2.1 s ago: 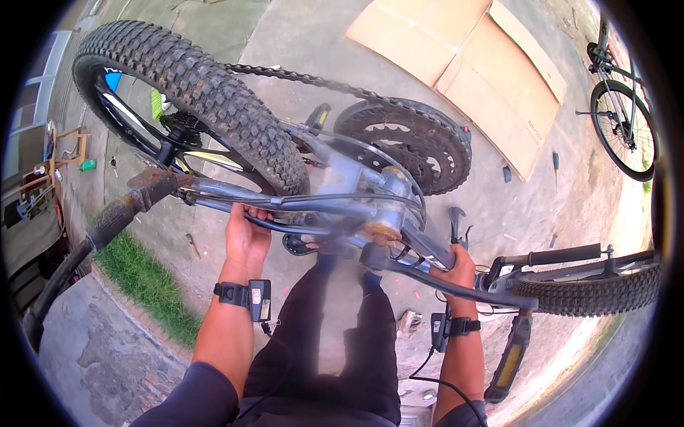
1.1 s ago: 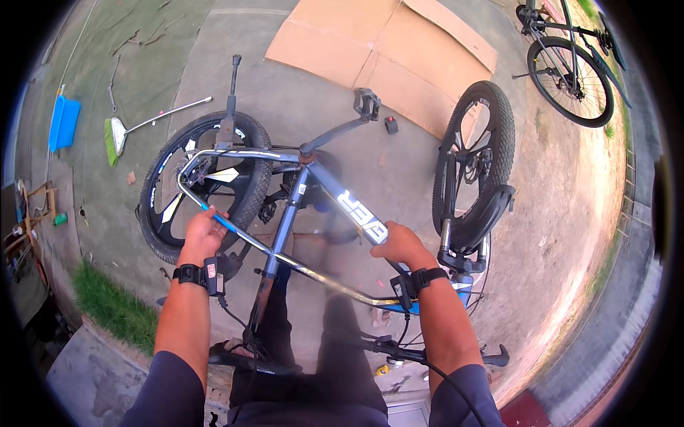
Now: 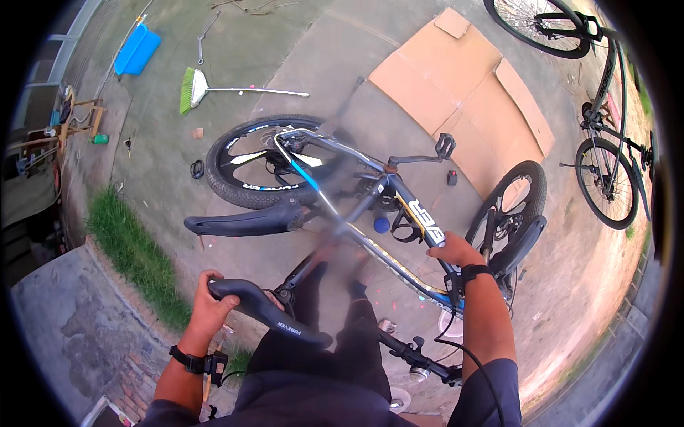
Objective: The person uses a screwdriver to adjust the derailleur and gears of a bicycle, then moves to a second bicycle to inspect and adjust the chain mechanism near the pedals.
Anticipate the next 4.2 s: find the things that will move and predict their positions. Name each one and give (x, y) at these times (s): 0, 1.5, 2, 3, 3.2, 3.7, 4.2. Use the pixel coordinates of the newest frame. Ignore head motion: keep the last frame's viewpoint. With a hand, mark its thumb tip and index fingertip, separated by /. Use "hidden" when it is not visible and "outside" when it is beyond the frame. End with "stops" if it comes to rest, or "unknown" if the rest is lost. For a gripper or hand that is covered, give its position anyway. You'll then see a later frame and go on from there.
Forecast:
blue and silver Forever bicycle: (370, 199) (405, 158) (411, 155) (447, 160) (450, 153) (442, 158) (441, 156)
left hand: (240, 299)/(220, 278) (289, 27)/(261, 25) (297, 19)/(269, 20) (373, 4)/(340, 3) outside outside outside
right hand: (431, 254)/(444, 242) (456, 271)/(438, 236) (480, 284)/(463, 281) (574, 333)/(566, 339) (592, 301)/(585, 306) (596, 300)/(603, 293) (598, 309)/(613, 290)

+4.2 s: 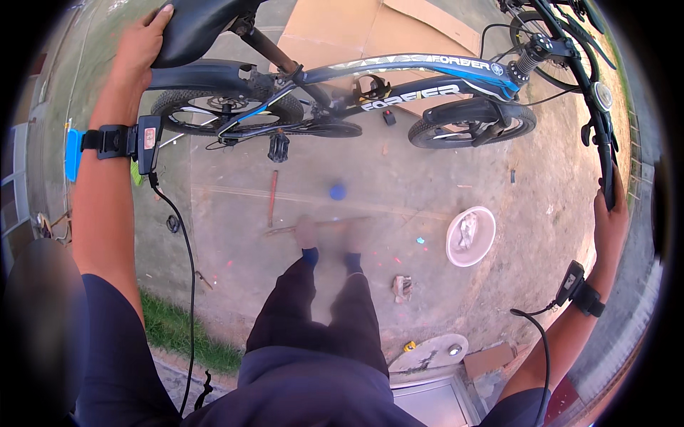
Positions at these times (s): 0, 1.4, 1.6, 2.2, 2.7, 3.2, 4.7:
left hand: (169, 7)/(169, 11) (191, 213)/(187, 202) (243, 284)/(237, 274) (293, 307)/(285, 291) (343, 264)/(321, 230) (370, 249)/(340, 216) (341, 308)/(329, 305)
right hand: (604, 192)/(615, 164) (606, 181)/(620, 165) (606, 201)/(626, 184) (419, 316)/(423, 297) (423, 323)/(427, 309) (427, 325)/(430, 310) (412, 320)/(416, 305)

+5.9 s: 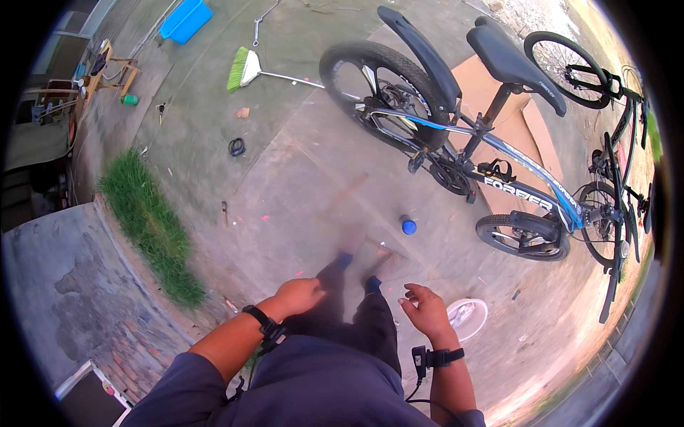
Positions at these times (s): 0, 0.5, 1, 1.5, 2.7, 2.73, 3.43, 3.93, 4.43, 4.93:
left hand: (322, 293)/(315, 291) (318, 296)/(312, 294) (285, 255)/(282, 252) (245, 201)/(245, 207) (238, 179)/(238, 186) (238, 180)/(238, 187) (255, 233)/(250, 231) (276, 285)/(272, 278) (244, 253)/(240, 247) (217, 236)/(216, 231)
right hand: (402, 302)/(407, 287) (409, 299)/(406, 295) (389, 286)/(389, 282) (279, 202)/(281, 204) (267, 162)/(271, 166) (269, 164)/(273, 168) (330, 263)/(328, 260) (364, 348)/(362, 345) (335, 313)/(333, 314) (318, 298)/(318, 300)

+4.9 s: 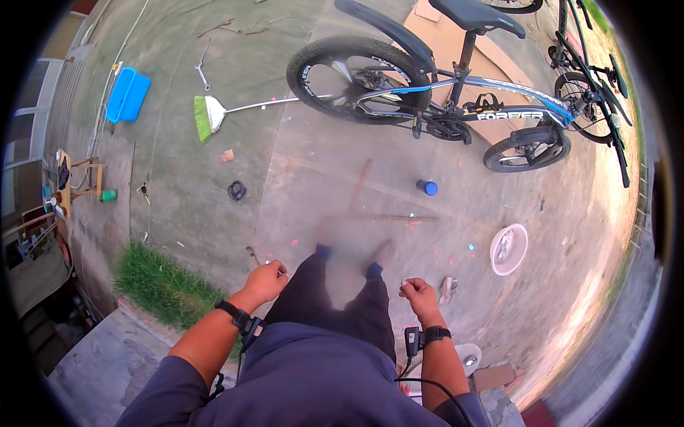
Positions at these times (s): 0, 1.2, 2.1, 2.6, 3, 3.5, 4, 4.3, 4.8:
blue and silver Forever bicycle: (466, 113) (466, 113) (466, 113) (466, 113) (466, 113) (466, 113) (466, 113) (491, 114) (486, 108)
left hand: (287, 276)/(281, 273) (256, 230)/(250, 226) (251, 152)/(244, 149) (229, 65)/(225, 68) (193, 6)/(190, 11) outside outside outside outside
right hand: (403, 282)/(402, 284) (436, 296)/(432, 290) (421, 314)/(418, 313) (391, 263)/(387, 265) (344, 131)/(346, 143) (357, 27)/(359, 45) outside/(412, 5) outside/(441, 7) outside

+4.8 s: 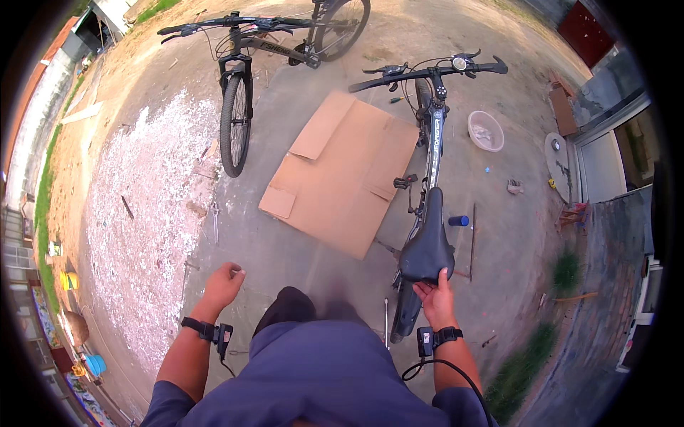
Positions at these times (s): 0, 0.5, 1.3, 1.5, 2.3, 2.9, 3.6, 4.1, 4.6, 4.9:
blue and silver Forever bicycle: (432, 176) (428, 190) (455, 141) (456, 100) outside outside outside outside outside outside
left hand: (241, 270)/(236, 268) (344, 97)/(341, 81) (418, 39)/(421, 35) (422, 8)/(423, 7) outside outside outside outside outside outside
right hand: (446, 267)/(433, 267) (449, 277)/(430, 272) (505, 204)/(490, 204) (505, 130)/(490, 137) outside outside outside outside outside outside

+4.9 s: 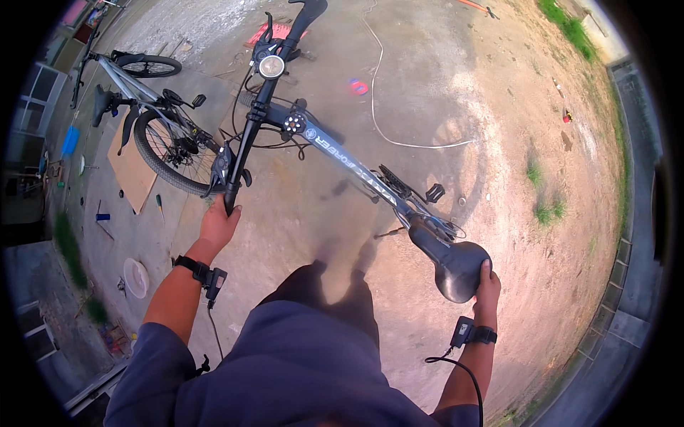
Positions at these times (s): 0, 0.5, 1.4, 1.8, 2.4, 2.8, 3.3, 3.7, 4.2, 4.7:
blue and silver Forever bicycle: (361, 174) (357, 191) (361, 205) (361, 205) (365, 200) (371, 204) stops
left hand: (236, 207)/(225, 203) (231, 246)/(221, 244) (236, 268)/(225, 264) (258, 270)/(245, 265) (263, 265)/(250, 256) (280, 300)/(258, 284) (463, 319)/(451, 312) (511, 291)/(498, 287) (540, 250)/(528, 246) (555, 198)/(550, 198)
right hand: (486, 259)/(475, 270) (493, 252)/(487, 259) (490, 272)/(483, 272) (492, 272)/(484, 271) (486, 302)/(481, 300) (479, 342)/(482, 341) (533, 347)/(531, 346) (541, 312)/(540, 306) (568, 242)/(563, 239) (573, 165)/(566, 165)

